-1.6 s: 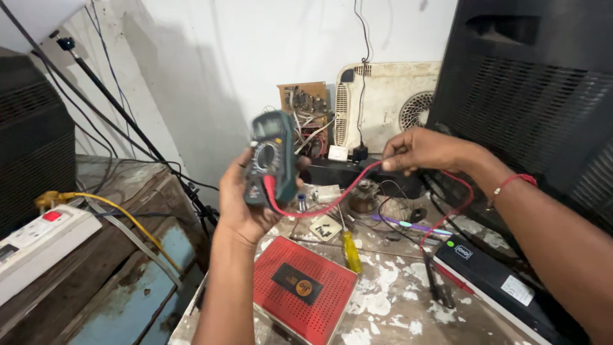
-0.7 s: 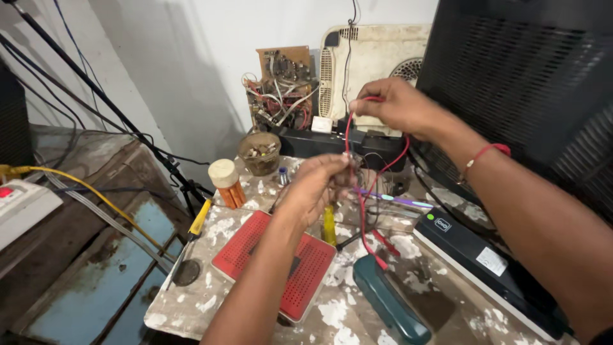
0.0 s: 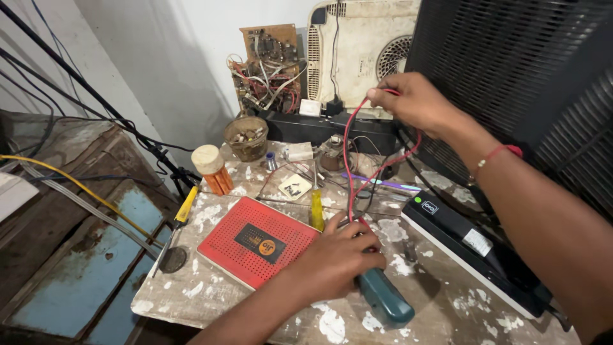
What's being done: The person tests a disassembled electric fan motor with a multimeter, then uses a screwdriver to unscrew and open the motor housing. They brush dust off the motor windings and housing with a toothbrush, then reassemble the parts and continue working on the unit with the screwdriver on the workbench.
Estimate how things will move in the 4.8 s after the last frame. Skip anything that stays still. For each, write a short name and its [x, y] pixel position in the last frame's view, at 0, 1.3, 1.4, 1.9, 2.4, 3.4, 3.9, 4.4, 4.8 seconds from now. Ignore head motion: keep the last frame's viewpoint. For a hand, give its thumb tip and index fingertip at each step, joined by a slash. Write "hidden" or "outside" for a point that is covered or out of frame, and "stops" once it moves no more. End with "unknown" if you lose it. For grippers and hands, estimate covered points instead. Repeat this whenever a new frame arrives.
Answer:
dark green digital multimeter: [375, 283] [308, 110] [310, 108] [296, 126] [335, 162] [332, 148] [290, 126] [330, 173] [291, 133]
red and black test leads: [362, 105] [349, 117] [349, 116] [353, 125] [344, 118] [342, 98] [326, 138] [334, 159] [308, 120]
left hand: [357, 290]/[384, 269] [283, 108]/[314, 116] [286, 108]/[314, 113] [274, 118]/[312, 120] [316, 146]/[324, 164] [318, 145]/[322, 161] [264, 122]/[292, 125] [311, 151]/[320, 163] [268, 121]/[293, 127]
right hand: [357, 88]/[362, 102] [337, 124]/[342, 128] [340, 127]/[349, 132] [357, 113]/[357, 131] [341, 112]/[355, 113] [347, 90]/[355, 91] [346, 146]/[341, 140] [323, 140]/[346, 130] [317, 136]/[314, 126]

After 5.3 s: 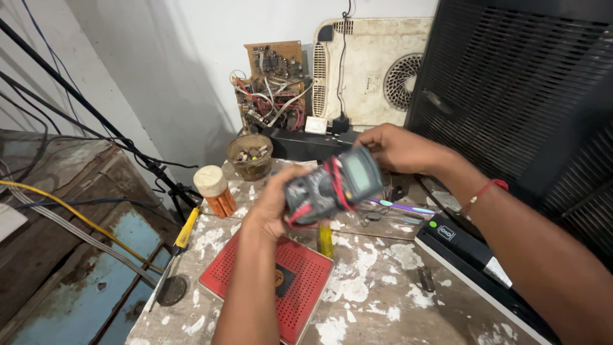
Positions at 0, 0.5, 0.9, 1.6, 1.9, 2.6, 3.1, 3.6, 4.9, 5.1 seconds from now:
dark green digital multimeter: [332, 188] [349, 196] [379, 204] [377, 243] [376, 235] [371, 230] [366, 217] [366, 214] [372, 243] [372, 243]
red and black test leads: [337, 180] [357, 195] [390, 203] [386, 240] [386, 235] [382, 231] [387, 217] [388, 213] [375, 233] [375, 233]
left hand: [307, 165]/[324, 177] [326, 174]/[337, 187] [357, 184]/[360, 197] [358, 227]/[354, 226] [360, 225]/[357, 213] [348, 253]/[356, 213] [353, 228]/[344, 197] [344, 228]/[342, 200] [339, 218]/[336, 208] [340, 217]/[337, 214]
right hand: [349, 168]/[339, 164] [345, 185]/[345, 177] [384, 184]/[384, 187] [388, 228]/[391, 226] [384, 221]/[386, 217] [391, 258]/[379, 220] [383, 236]/[380, 204] [384, 225]/[380, 200] [385, 221]/[377, 196] [400, 206]/[390, 200]

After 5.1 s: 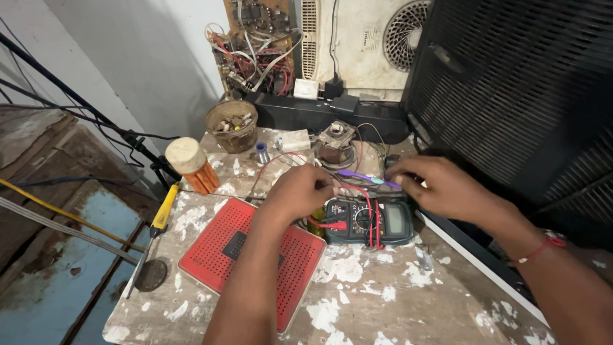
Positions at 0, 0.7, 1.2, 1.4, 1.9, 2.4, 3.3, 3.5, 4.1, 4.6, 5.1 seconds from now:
screwdriver with translucent yellow handle: [317, 220] [315, 198] [315, 198] [315, 197] [314, 196] [309, 196] [274, 141] [272, 147] [279, 156] [292, 162] [302, 173]
purple and light blue toothbrush: [370, 178] [370, 178] [343, 169] [342, 161] [353, 172] stops
left hand: [332, 194]/[330, 190] [319, 175]/[302, 173] [320, 182]/[305, 178] [316, 174]/[304, 172] [318, 176]/[304, 175] [312, 168]/[298, 170] [257, 115]/[258, 125] [251, 115]/[254, 126] [265, 117]/[273, 123] [285, 126]/[295, 134] [328, 135]/[319, 135]
right hand: [399, 180]/[389, 174] [408, 166]/[405, 154] [350, 180]/[348, 171] [350, 176]/[350, 165] [321, 147]/[347, 113] [312, 153]/[340, 115] [319, 155]/[342, 114] [315, 146]/[332, 108] [324, 126]/[338, 98] [323, 125]/[349, 101] [327, 137]/[343, 108]

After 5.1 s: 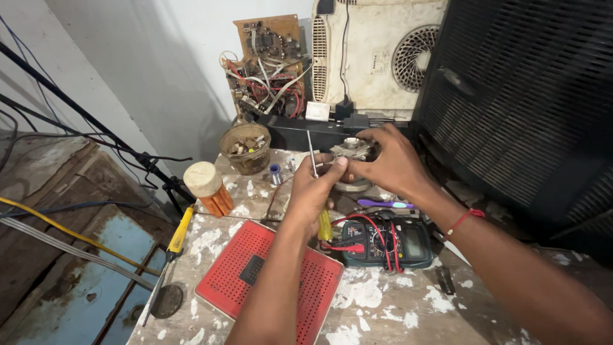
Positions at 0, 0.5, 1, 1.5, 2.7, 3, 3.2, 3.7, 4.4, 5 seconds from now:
screwdriver with translucent yellow handle: [319, 196] [317, 196] [312, 195] [310, 193] [277, 177] [275, 176] [270, 178] [259, 179] [237, 176] [233, 194]
metal fan motor with wires: [351, 163] [343, 172] [334, 170] [331, 172] [301, 147] [292, 143] [280, 139] [263, 139] [245, 137] [261, 157]
left hand: [345, 159]/[334, 158] [350, 166]/[330, 161] [333, 157]/[321, 159] [330, 155]/[319, 159] [286, 138]/[285, 134] [278, 137]/[266, 132] [261, 136]/[257, 130] [241, 137]/[247, 129] [232, 136]/[221, 131] [251, 158]/[237, 136]
right hand: [343, 161]/[358, 132] [346, 183]/[341, 142] [368, 152]/[353, 140] [365, 150]/[366, 109] [360, 150]/[366, 123] [378, 104]/[354, 137] [335, 168]/[328, 164] [297, 138]/[294, 144] [371, 96]/[368, 97] [371, 144]/[381, 150]

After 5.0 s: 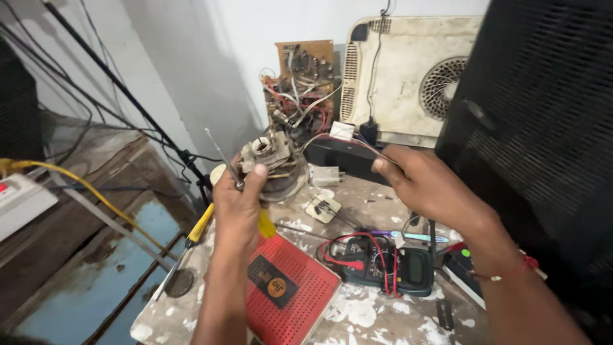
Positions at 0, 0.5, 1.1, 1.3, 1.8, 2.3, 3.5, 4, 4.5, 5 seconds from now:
screwdriver with translucent yellow handle: [245, 195] [224, 239] [206, 265] [199, 260] [212, 227] [223, 218] [228, 176] [352, 159] [368, 178] [368, 180]
metal fan motor with wires: [273, 165] [264, 243] [257, 257] [254, 255] [251, 260] [252, 262] [258, 262] [258, 262] [251, 252] [252, 242]
left hand: [264, 165]/[257, 144] [259, 246]/[247, 218] [248, 275]/[243, 240] [241, 269]/[240, 228] [247, 211]/[247, 208] [259, 209]/[259, 211] [198, 136]/[223, 130] [276, 196]/[264, 177] [263, 268]/[258, 226] [263, 242]/[254, 218]
right hand: [375, 165]/[386, 172] [332, 201]/[343, 203] [323, 204]/[321, 196] [312, 208]/[311, 197] [312, 207]/[308, 192] [317, 189]/[325, 182] [289, 218]/[287, 188] [376, 171]/[378, 160] [392, 185]/[397, 180] [392, 190]/[392, 180]

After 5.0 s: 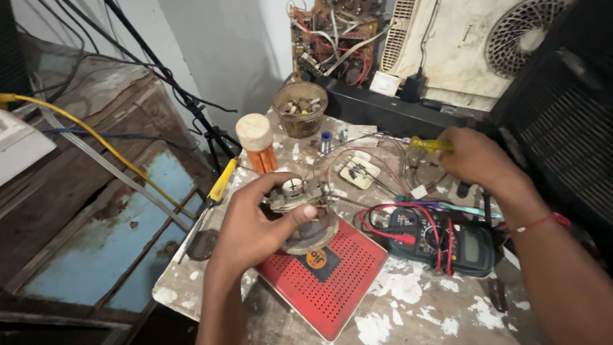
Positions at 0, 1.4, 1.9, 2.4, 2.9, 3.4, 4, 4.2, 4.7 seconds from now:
screwdriver with translucent yellow handle: [414, 143] [410, 160] stops
metal fan motor with wires: [301, 211] [306, 214] [302, 209] [297, 205] [287, 194] [285, 196] [285, 211] [289, 210] [297, 205]
purple and light blue toothbrush: [458, 207] [458, 207] [458, 207] [458, 207] [458, 207] [458, 207] [458, 207] [458, 207] [436, 196]
left hand: [312, 211]/[298, 181] [297, 226]/[300, 182] [298, 223]/[298, 179] [296, 218]/[291, 175] [302, 210]/[282, 165] [303, 215]/[282, 170] [303, 221]/[288, 179] [307, 221]/[292, 179] [321, 190]/[306, 156]
right hand: [443, 157]/[443, 145] [333, 211]/[323, 202] [331, 200]/[330, 165] [340, 217]/[337, 200] [326, 218]/[326, 197] [335, 214]/[332, 200] [433, 157]/[431, 141] [434, 177]/[434, 164] [456, 197]/[444, 191]

